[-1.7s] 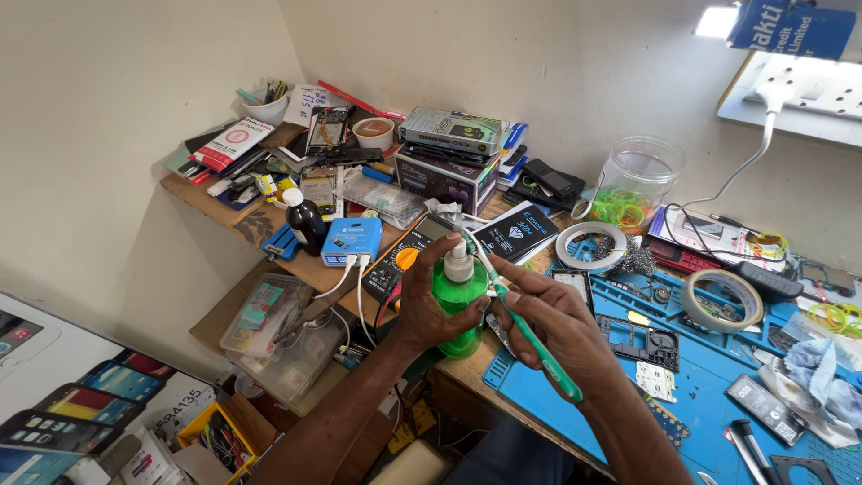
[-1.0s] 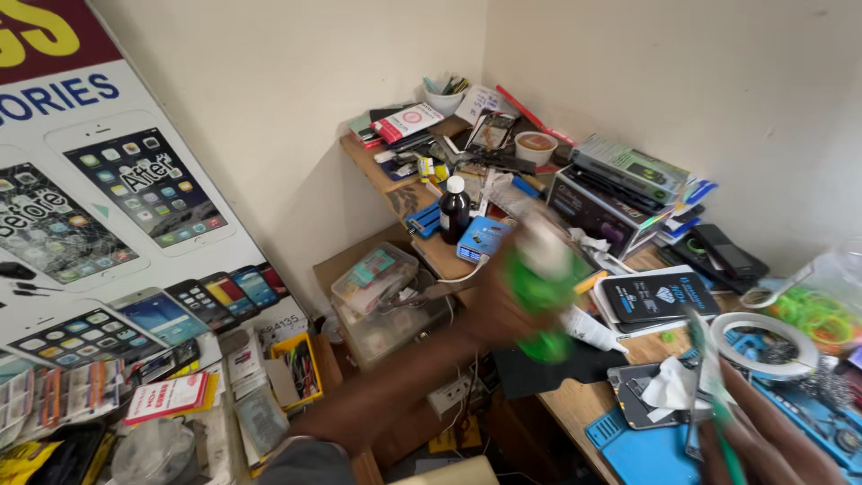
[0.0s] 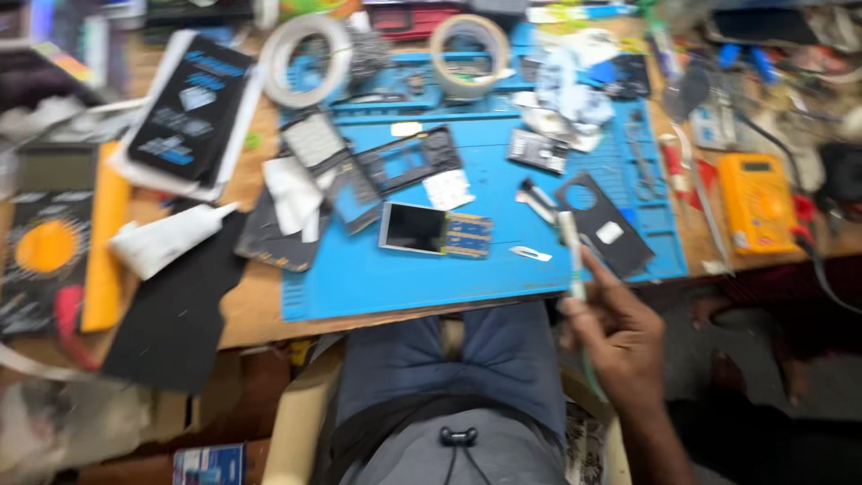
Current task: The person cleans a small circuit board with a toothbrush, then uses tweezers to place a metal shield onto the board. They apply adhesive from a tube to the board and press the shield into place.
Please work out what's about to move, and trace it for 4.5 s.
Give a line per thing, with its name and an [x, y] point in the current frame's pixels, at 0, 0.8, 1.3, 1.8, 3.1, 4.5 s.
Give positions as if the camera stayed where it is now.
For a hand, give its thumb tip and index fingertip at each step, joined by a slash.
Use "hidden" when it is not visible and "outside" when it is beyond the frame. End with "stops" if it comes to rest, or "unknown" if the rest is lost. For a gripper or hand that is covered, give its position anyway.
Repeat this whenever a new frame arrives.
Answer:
green and white toothbrush: [578, 290] [548, 254] [539, 237] [529, 222] [527, 237] [512, 216]
blue phone circuit board with screen: [434, 232] [503, 210] stops
left hand: [252, 164]/[161, 78] [497, 236]/[499, 202] [500, 230]/[501, 198] [500, 229]/[505, 194] [500, 227]/[507, 186] [487, 230]/[504, 163]
right hand: [575, 309]/[590, 259] [533, 269]/[531, 224] [528, 263]/[525, 218] [523, 254]/[521, 207] [524, 270]/[523, 223] [511, 261]/[509, 213]

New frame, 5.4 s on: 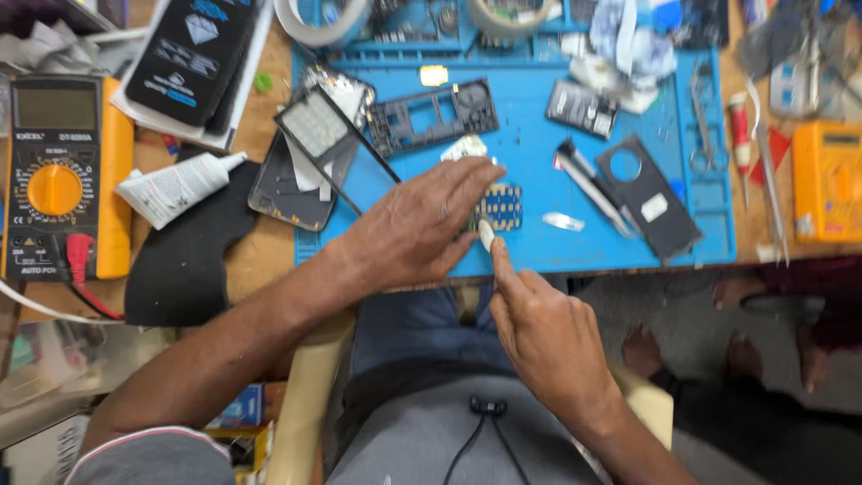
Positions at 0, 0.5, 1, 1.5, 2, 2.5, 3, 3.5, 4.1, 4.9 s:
green and white toothbrush: [493, 253] [516, 227] [521, 211] [533, 221] [515, 228] [773, 119] [759, 153] stops
blue phone circuit board with screen: [496, 209] [493, 201] [494, 206] [495, 196] [491, 194] [496, 197] [483, 195] [479, 189] stops
small metal scalpel blade: [563, 221] [563, 221] [563, 221] [563, 221] [563, 221] [563, 221] [583, 218] [606, 214] [609, 228] [578, 229]
left hand: [471, 228]/[496, 159] [485, 221]/[500, 163] [483, 231]/[499, 177] [481, 228]/[497, 172] [482, 224]/[495, 172] [476, 219]/[516, 175] [468, 171]/[499, 144] [492, 140]/[531, 113] [473, 140]/[512, 101] [472, 140]/[498, 122]
right hand: [499, 284]/[501, 230] [519, 255]/[522, 199] [522, 254]/[527, 198] [534, 275]/[529, 219] [534, 276]/[529, 221] [742, 175]/[760, 161] [576, 235]/[555, 204] [606, 215]/[605, 196] [608, 232]/[609, 216] [587, 235]/[583, 218]

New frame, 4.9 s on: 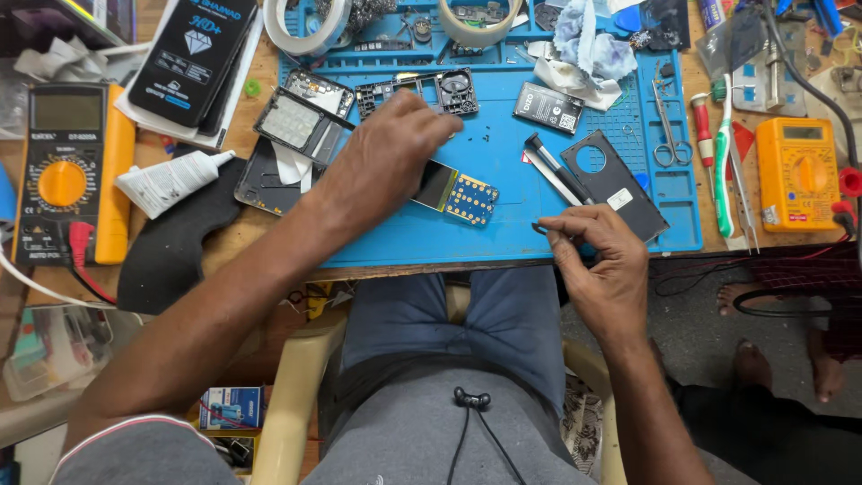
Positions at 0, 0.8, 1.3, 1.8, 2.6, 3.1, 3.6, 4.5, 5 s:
blue phone circuit board with screen: [454, 193] [454, 193] [476, 206] [479, 202] [478, 201] [477, 203] [477, 201] [474, 201] [431, 177]
small metal scalpel blade: [540, 226] [487, 280] [525, 226] [493, 213] [488, 217] [490, 217] [487, 215] [490, 221] [505, 265]
left hand: [439, 145]/[461, 128] [482, 281]/[472, 274] [458, 231]/[482, 186] [463, 226]/[474, 184] [465, 225]/[476, 189] [466, 225]/[477, 188] [467, 224]/[477, 191] [467, 225]/[477, 189] [479, 272]/[474, 257]
right hand: [551, 232]/[546, 217] [499, 287]/[502, 277] [533, 233]/[534, 223] [502, 218]/[506, 209] [495, 227]/[496, 220] [498, 226]/[499, 221] [498, 225]/[498, 223] [501, 229]/[502, 226] [502, 269]/[513, 250]

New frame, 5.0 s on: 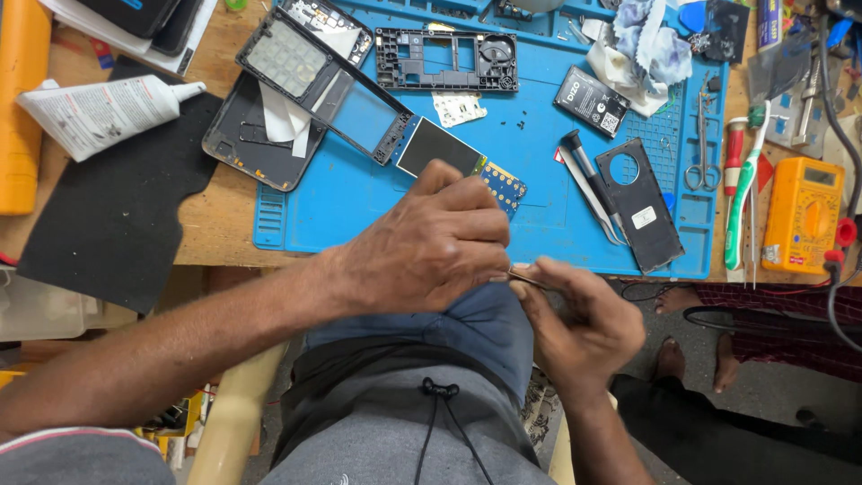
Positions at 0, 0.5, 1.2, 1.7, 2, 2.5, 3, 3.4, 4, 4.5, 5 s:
blue phone circuit board with screen: [462, 167] [502, 202] [501, 202] [501, 202] [501, 202] [503, 202] [503, 205] [478, 169] stops
small metal scalpel blade: [527, 279] [544, 223] [521, 227] [513, 223] [512, 223] [515, 223] [516, 225] [555, 221] [564, 222] [481, 291] [494, 269]
left hand: [504, 288]/[498, 270] [480, 227]/[511, 181] [486, 219]/[509, 178] [490, 216]/[508, 181] [488, 210]/[510, 181] [489, 214]/[508, 183] [489, 222]/[509, 179] [456, 125]/[469, 98] [471, 121]/[456, 107] [473, 108]/[456, 102] [487, 79]/[473, 83]
right hand: [520, 282]/[538, 264] [542, 232]/[558, 212] [530, 229]/[541, 234] [522, 230]/[533, 237] [522, 232]/[533, 238] [520, 231]/[533, 238] [524, 235]/[537, 241] [570, 224]/[586, 224] [575, 228]/[587, 226] [477, 297]/[488, 290] [502, 272]/[509, 269]

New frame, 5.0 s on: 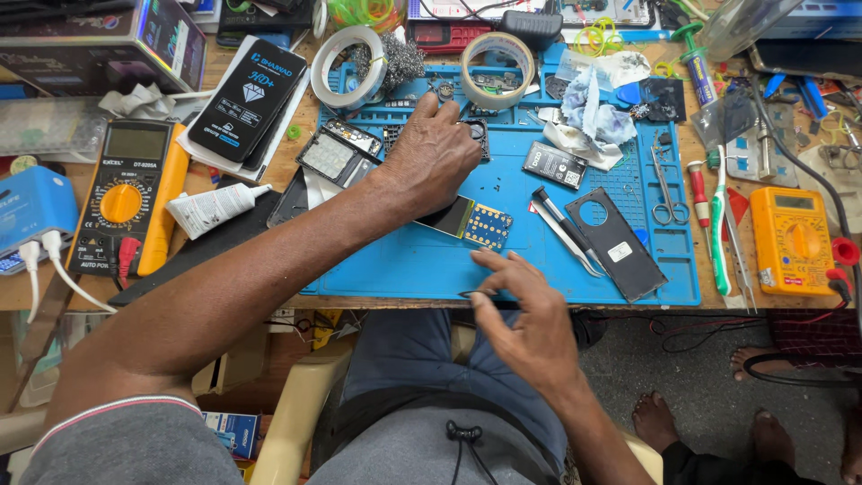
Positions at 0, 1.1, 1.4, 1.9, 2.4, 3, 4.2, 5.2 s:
small metal scalpel blade: [473, 295] [511, 290] [520, 279] [519, 279] [499, 277] [467, 278] hidden [558, 267]
white keypad dome sheet: hidden [448, 266] [433, 261] [427, 269] [436, 261] [437, 262] hidden [469, 267]
left hand: [461, 159]/[453, 163] [428, 283]/[433, 274] [402, 305]/[419, 277] [406, 278]/[410, 256] [414, 283]/[435, 268] [419, 294]/[439, 277] [533, 226]/[562, 203] [450, 313]/[467, 284]
right hand: [479, 297]/[485, 295] [517, 292]/[521, 286] [524, 278]/[528, 283] [523, 273]/[529, 284] [499, 276]/[506, 265] [467, 284]/[464, 275] [501, 268]/[500, 266] [643, 236]/[649, 220]

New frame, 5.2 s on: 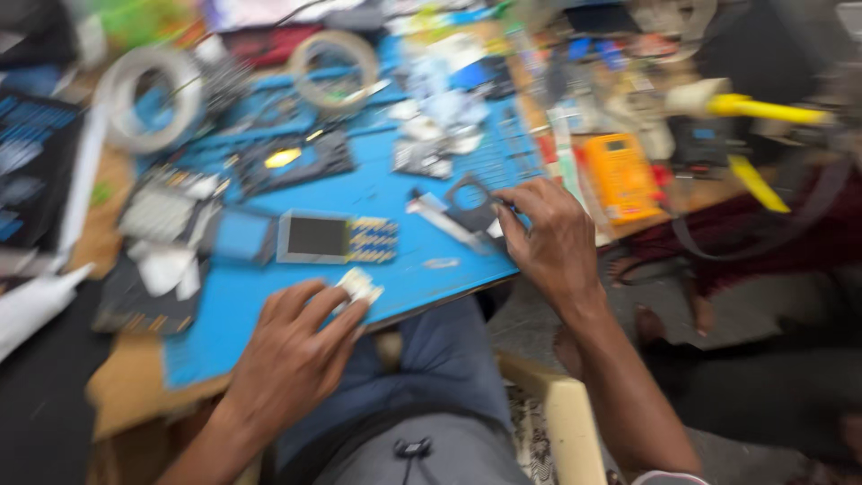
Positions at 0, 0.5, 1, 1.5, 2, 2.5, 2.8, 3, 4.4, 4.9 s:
green and white toothbrush: [566, 159] [563, 164] [561, 168] [559, 172] [571, 186] [432, 299] [427, 298] [439, 297] [457, 284] [463, 280]
white keypad dome sheet: [358, 287] [358, 287] [400, 267] [355, 284] [352, 284] [350, 284] [349, 284] [350, 291] stops
left hand: [353, 340]/[360, 305] [390, 279]/[400, 242] [388, 328]/[393, 291] [351, 344]/[359, 301] [342, 341]/[355, 301] [337, 341]/[357, 300] [335, 341]/[355, 299] [337, 345]/[356, 303] [328, 352]/[354, 313] [328, 351]/[353, 310]
right hand: [505, 209]/[505, 193] [565, 168]/[572, 155] [613, 164]/[616, 151] [569, 164]/[563, 135] [555, 209]/[545, 177] [446, 299]/[390, 290] [450, 299]/[390, 285] [449, 299]/[396, 294] [433, 290]/[388, 272] [440, 282]/[396, 269]

